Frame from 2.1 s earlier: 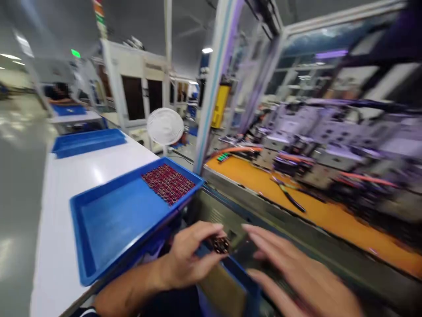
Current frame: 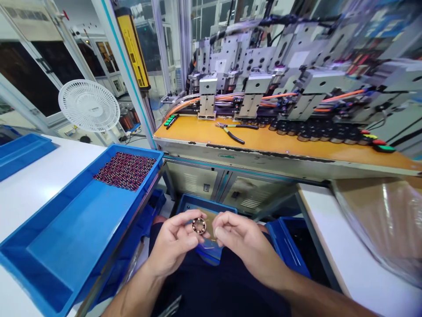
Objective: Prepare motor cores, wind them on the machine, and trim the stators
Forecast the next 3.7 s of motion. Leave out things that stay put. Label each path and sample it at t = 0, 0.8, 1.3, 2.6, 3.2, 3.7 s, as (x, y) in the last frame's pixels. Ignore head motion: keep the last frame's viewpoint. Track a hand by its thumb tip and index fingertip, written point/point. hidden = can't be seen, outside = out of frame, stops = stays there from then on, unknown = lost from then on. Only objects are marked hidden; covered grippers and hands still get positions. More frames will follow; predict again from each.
copper-wound stator: (199, 225) (206, 238) (215, 254) (210, 257) (207, 256) (208, 261)
left hand: (199, 239)/(200, 214) (208, 247)/(208, 226) (214, 267)/(215, 245) (207, 269)/(212, 242) (208, 281)/(209, 242) (201, 280)/(211, 251)
right hand: (214, 226)/(216, 236) (217, 234)/(229, 254) (197, 230)/(209, 239) (215, 244)/(222, 263) (213, 250)/(220, 269) (225, 260)/(214, 253)

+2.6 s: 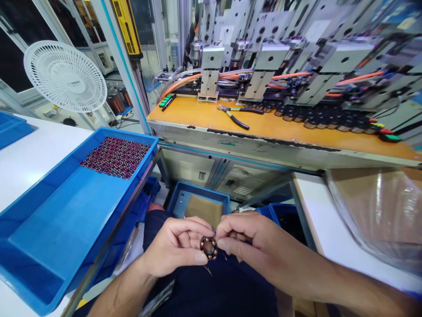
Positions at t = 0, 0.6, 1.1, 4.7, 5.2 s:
left hand: (210, 266)/(214, 236) (211, 280)/(212, 238) (205, 282)/(214, 247) unknown
right hand: (217, 238)/(224, 258) (216, 245)/(224, 265) (230, 257)/(218, 249) unknown

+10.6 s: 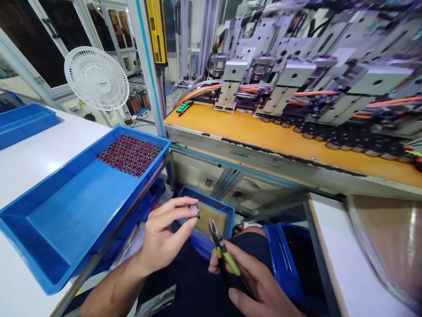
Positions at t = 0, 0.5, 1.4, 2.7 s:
copper-wound stator: (194, 210) (194, 211) (197, 218) (198, 222)
green and black wire cutters: (226, 255) (217, 246) (229, 254) (227, 245)
left hand: (194, 220)/(201, 215) (193, 221)/(200, 216) (194, 231)/(189, 216) (196, 232)/(196, 217)
right hand: (232, 289)/(220, 244) (220, 276)/(207, 238) (238, 290)/(225, 246) (222, 270)/(211, 252)

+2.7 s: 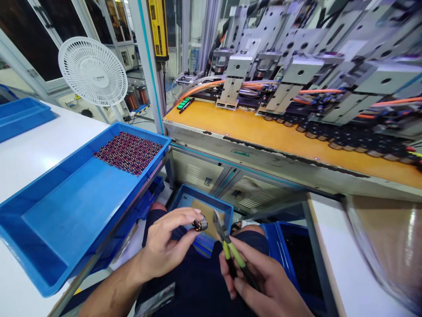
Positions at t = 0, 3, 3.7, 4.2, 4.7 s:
green and black wire cutters: (230, 248) (212, 107) stops

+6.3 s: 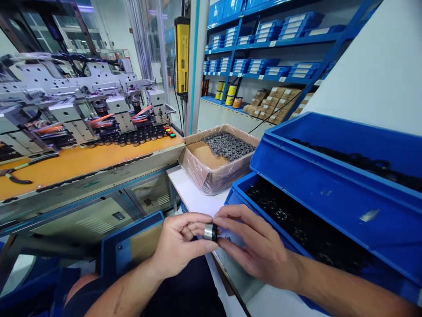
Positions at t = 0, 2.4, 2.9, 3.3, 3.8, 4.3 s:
steel motor core: (208, 232) (192, 223) (185, 221) (179, 214) (209, 223) (212, 223)
black plastic end cap: (215, 232) (196, 223) (189, 221) (183, 214) (204, 223) (208, 222)
left hand: (219, 251)/(214, 220) (209, 244)/(204, 220) (201, 237)/(197, 216) (191, 228)/(188, 208) (219, 238)/(216, 214) (222, 240)/(219, 212)

